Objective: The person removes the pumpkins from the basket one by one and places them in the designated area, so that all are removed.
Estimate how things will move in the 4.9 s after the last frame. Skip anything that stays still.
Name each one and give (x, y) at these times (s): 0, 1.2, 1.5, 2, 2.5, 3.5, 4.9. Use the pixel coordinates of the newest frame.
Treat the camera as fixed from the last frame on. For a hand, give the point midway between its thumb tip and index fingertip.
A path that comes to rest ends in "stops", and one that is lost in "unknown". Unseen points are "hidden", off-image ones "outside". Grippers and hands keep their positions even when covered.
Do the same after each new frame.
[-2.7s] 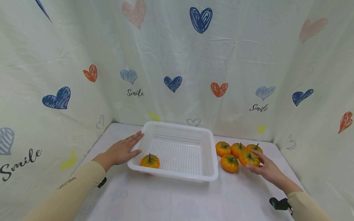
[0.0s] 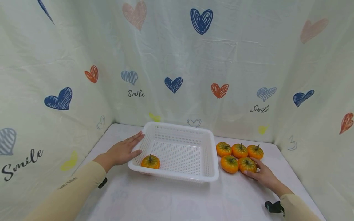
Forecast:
right hand: (248, 166) (251, 168) (256, 167) (261, 153) (239, 126) (179, 126) (153, 155)

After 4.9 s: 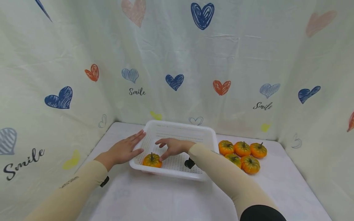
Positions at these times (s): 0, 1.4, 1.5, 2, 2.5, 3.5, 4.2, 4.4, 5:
small orange pumpkin: (152, 161) (153, 159) (154, 158) (154, 158) (156, 156) (162, 144) (170, 136) (176, 133) (200, 126)
right hand: (155, 153) (151, 159) (152, 159) (151, 159) (154, 156) (158, 144) (166, 136) (172, 133) (198, 125)

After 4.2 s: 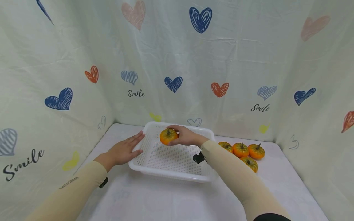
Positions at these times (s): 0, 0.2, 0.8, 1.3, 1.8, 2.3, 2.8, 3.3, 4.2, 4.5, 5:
small orange pumpkin: (169, 137) (175, 134) (199, 127) (219, 130) (238, 137) (251, 146) (257, 152) (264, 159) (268, 167) stops
right hand: (165, 137) (171, 134) (196, 126) (217, 130) (237, 136) (251, 145) (258, 151) (264, 159) (269, 166) (268, 169) (267, 169)

